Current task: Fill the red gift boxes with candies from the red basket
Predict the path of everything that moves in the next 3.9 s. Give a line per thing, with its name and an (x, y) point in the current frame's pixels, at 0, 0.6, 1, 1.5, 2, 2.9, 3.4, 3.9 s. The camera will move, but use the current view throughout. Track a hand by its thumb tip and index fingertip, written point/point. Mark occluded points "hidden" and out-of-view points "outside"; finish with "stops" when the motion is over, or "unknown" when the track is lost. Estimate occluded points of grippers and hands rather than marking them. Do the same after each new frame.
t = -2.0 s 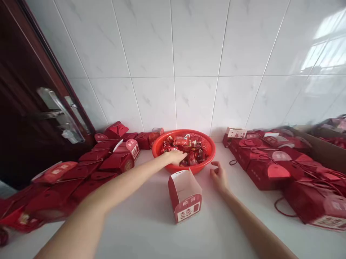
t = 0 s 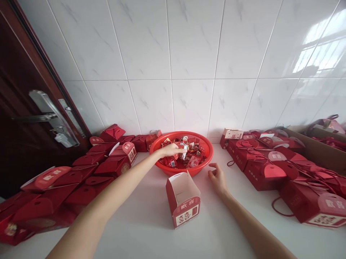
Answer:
bunch of red wrapped candies: hidden hidden hidden hidden (185, 149) (194, 146) (193, 143) (195, 142)
right hand: (210, 172)/(208, 166) (210, 172)/(208, 166) (210, 172)/(208, 167) (210, 172)/(208, 167) (210, 173)/(208, 167) (211, 151)/(211, 148) (192, 140)/(195, 144) (190, 141)/(192, 142)

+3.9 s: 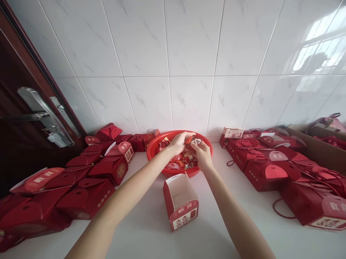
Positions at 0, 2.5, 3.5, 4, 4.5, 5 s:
bunch of red wrapped candies: (194, 142) (202, 142) stops
left hand: (194, 134)/(198, 136) (190, 162)/(193, 158) (179, 149)/(188, 146) (185, 162)/(189, 163) (185, 164)/(185, 164) (178, 146)/(181, 146)
right hand: (189, 141)/(190, 142) (200, 139)/(204, 138) (199, 140)/(202, 139) stops

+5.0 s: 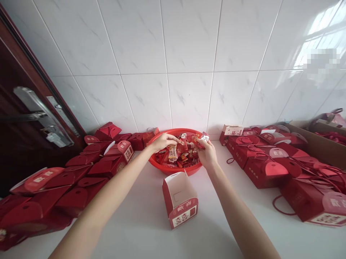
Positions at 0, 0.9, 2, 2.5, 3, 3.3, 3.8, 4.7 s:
left hand: (177, 144)/(180, 144) (179, 143)/(179, 140) (183, 131)/(186, 132) (190, 138)/(192, 133) (191, 138)/(191, 137) (190, 137)/(188, 137) (191, 137)/(188, 141) (174, 164)/(172, 155)
right hand: (197, 139)/(200, 138) (193, 139)/(196, 138) (196, 139)/(197, 137) (195, 138)/(197, 137) (193, 139)/(193, 138) (190, 140)/(191, 139) (189, 141)/(190, 140) (193, 139)/(195, 138)

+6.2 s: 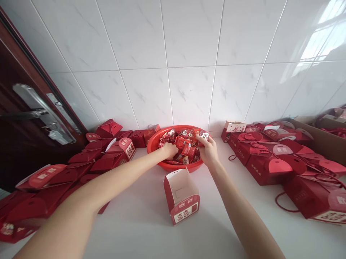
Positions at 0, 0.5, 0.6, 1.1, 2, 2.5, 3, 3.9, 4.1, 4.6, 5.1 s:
bunch of red wrapped candies: (200, 137) (199, 136) (199, 137) (199, 137) (204, 137) (204, 144) (178, 175) (175, 198) (180, 192) (180, 191) (180, 197)
small red and gold wrapped candy: hidden (171, 139) (173, 137) (182, 136) (186, 130) hidden hidden hidden hidden hidden hidden
left hand: (171, 158)/(172, 159) (174, 141)/(170, 137) (175, 138)/(172, 134) (182, 136)/(182, 137) (188, 135)/(184, 131) (177, 173)/(178, 177) unknown
right hand: (196, 135)/(198, 134) (195, 135)/(197, 134) (195, 136)/(197, 135) (194, 135)/(197, 134) (200, 135)/(203, 134) (195, 148)/(197, 143) (175, 182)/(183, 179) (180, 197)/(178, 201) (181, 191)/(177, 192) (182, 186)/(178, 186) (179, 186)/(177, 190)

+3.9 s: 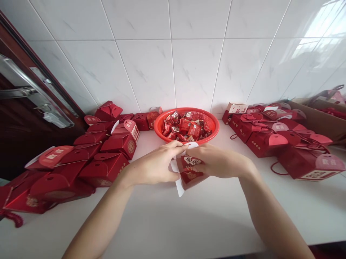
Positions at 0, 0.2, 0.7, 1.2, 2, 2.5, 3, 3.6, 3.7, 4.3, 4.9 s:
red gift box with cream label: (190, 171) (192, 171) (192, 166) (193, 168) (193, 166) (194, 168) (197, 166) (198, 167) (199, 166) (197, 167) (201, 169)
bunch of red wrapped candies: (191, 165) (194, 161) (192, 161) (193, 166) (193, 167) (195, 174) (196, 169) hidden hidden hidden hidden
left hand: (178, 174)/(194, 147) (180, 173)/(194, 149) (182, 170)/(194, 146) (183, 172)/(195, 145) (183, 170)/(196, 142) (184, 173)/(200, 143) (190, 167)/(195, 141) (197, 155)/(195, 141) (200, 155)/(198, 143) (197, 158)/(197, 141) (200, 162)/(204, 154)
right hand: (195, 164)/(194, 168) (196, 160)/(191, 161) (195, 157)/(191, 157) (192, 157)/(189, 161) (201, 158)/(192, 162) (195, 169)/(197, 177) (208, 157)/(204, 159) (212, 164)/(218, 170) (212, 167)/(211, 160) (214, 166)/(202, 164) (208, 165)/(203, 155)

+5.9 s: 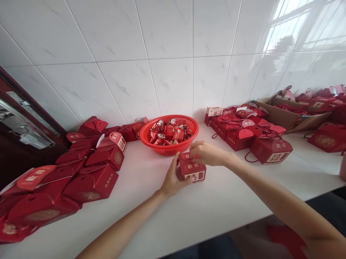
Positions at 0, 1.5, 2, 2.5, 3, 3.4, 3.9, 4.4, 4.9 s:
red gift box with cream label: (192, 168) (205, 164) (317, 124) (297, 140) hidden hidden hidden hidden hidden
closed red gift box with gold emblem: (92, 183) (92, 183) (92, 183) (92, 183) (92, 183) (92, 183) (95, 184) (104, 182) (158, 182)
left hand: (194, 178)/(181, 150) (194, 180)/(186, 156) (191, 176)/(188, 159) (190, 176)/(190, 161) (191, 179)/(193, 165) (161, 147)/(164, 147) (85, 180)/(96, 170) (106, 172)/(107, 167) (158, 165)/(156, 157)
right hand: (194, 158)/(194, 164) (202, 168)/(200, 153) (318, 117)/(328, 107) (285, 137)/(284, 134) (280, 118)/(286, 110) (189, 191)/(179, 193) (182, 216)/(174, 220) (183, 210)/(173, 213) (183, 190)/(178, 171)

